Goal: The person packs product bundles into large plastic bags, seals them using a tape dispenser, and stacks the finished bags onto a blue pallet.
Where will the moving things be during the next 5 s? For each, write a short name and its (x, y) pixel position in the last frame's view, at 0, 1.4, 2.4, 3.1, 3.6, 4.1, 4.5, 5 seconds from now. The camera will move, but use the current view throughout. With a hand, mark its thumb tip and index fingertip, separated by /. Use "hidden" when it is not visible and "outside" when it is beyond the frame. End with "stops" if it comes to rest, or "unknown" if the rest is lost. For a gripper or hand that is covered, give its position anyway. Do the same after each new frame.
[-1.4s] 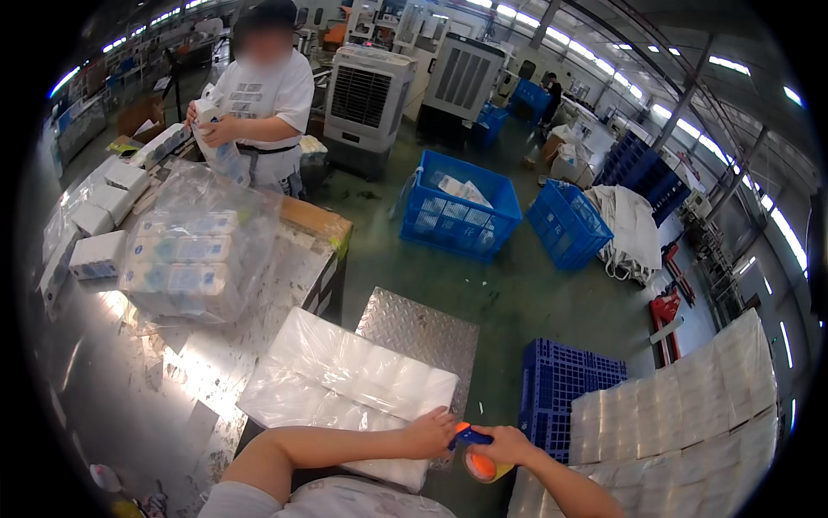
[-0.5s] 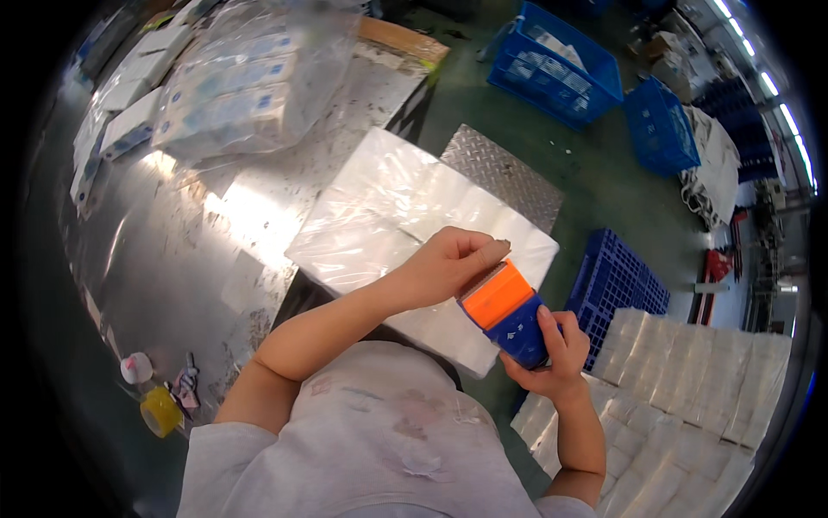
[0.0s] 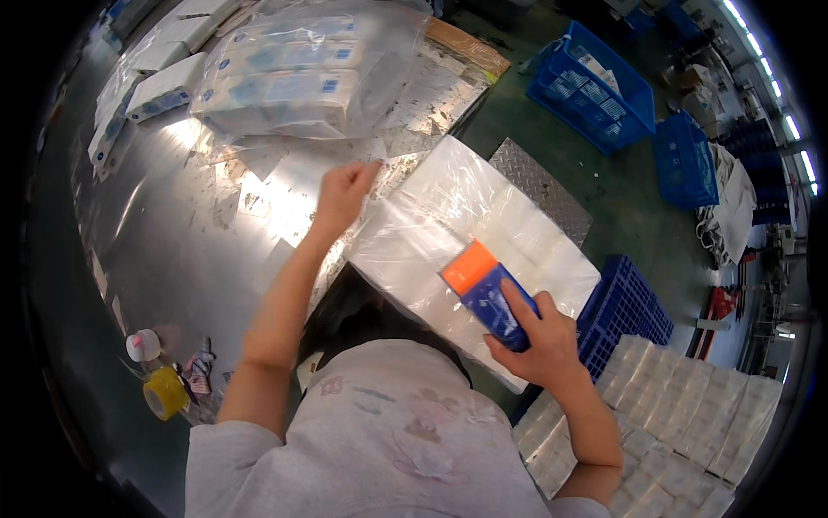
blue and orange tape dispenser: (492, 297) (468, 270) (473, 262) (487, 276) (476, 275) (577, 380) (544, 371) (564, 382)
left hand: (378, 166)/(364, 191) (471, 237)/(474, 201) (476, 243)/(478, 206) (476, 242)/(480, 204) (480, 215)/(471, 179) (457, 200)/(454, 165) (531, 360)/(554, 332) (517, 384)/(515, 365)
right hand: (493, 338)/(506, 283) (471, 301)/(480, 259) (484, 314)/(501, 266) (483, 306)/(496, 259) (465, 308)/(483, 262) (585, 408)/(593, 373) (551, 397)/(560, 365) (565, 379)/(575, 369)

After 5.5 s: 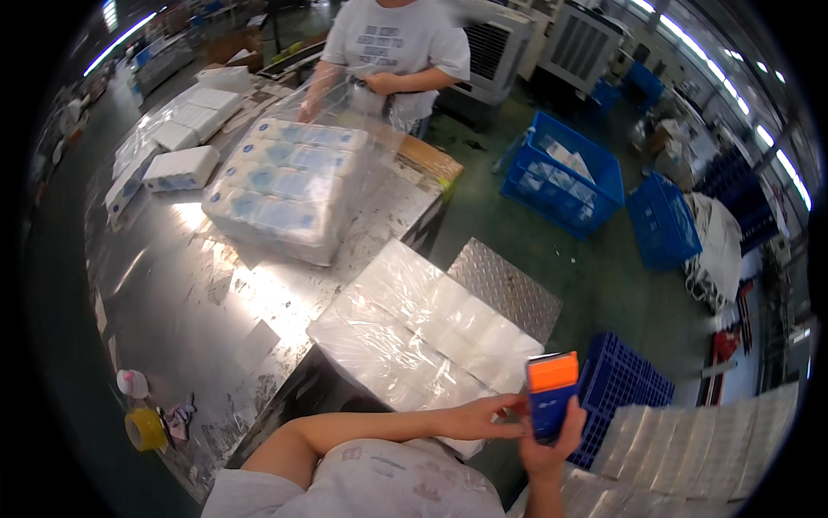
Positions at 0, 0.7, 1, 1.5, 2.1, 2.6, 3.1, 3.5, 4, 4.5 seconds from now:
blue and orange tape dispenser: (550, 395) (209, 386) (203, 409) (196, 401) stops
large clear bag of toilet roll packs: (424, 343) (424, 343) (440, 345) (428, 345) (440, 378) (421, 414) (435, 412) (548, 419) (647, 408) (636, 434)
left hand: (520, 430)/(530, 411) (216, 396)/(203, 395) (220, 371)/(212, 366) (339, 291)/(344, 284) (330, 360)/(352, 365) (364, 413)/(381, 408) (396, 395)/(410, 394) (484, 397)/(491, 395) (591, 361)/(590, 366) (588, 384)/(575, 384)
right hand: (521, 419)/(569, 395) (555, 372)/(571, 361) (541, 397)/(522, 394) (489, 412)/(480, 401) (549, 372)/(533, 366) (523, 337)/(510, 350) (562, 370)/(547, 374) (626, 400)/(622, 400) (678, 449)/(675, 447) (632, 473)/(625, 473)

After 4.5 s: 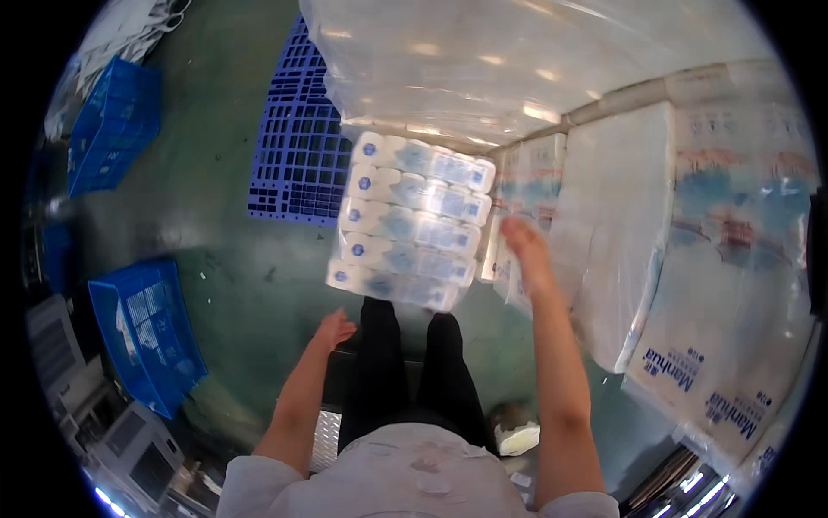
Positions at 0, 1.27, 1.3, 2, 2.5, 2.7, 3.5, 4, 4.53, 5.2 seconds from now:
large clear bag of toilet roll packs: (410, 221) (388, 230) (384, 229) (387, 210) (405, 189) (385, 412) stops
left hand: (340, 307)/(347, 317) (328, 202)/(315, 199) (319, 204)/(307, 201) (296, 235)/(300, 251) (327, 202)/(321, 196) (373, 276)/(365, 265) (491, 464)/(492, 456) (497, 510)/(497, 506) outside outside
right hand: (509, 229)/(503, 223) (455, 317)/(446, 316) (451, 315)/(444, 315) (440, 189)/(458, 173) (445, 221)/(463, 201) (447, 261)/(447, 246) (408, 403)/(403, 394) (443, 463)/(439, 458) outside outside

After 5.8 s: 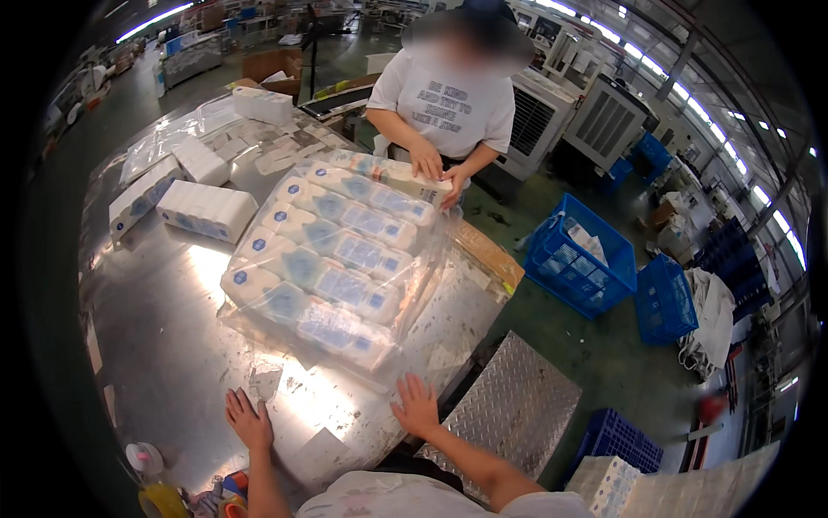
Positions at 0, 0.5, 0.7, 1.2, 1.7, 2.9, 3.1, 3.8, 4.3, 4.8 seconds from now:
right hand: (391, 404)/(399, 380) (398, 387)/(409, 365) unknown

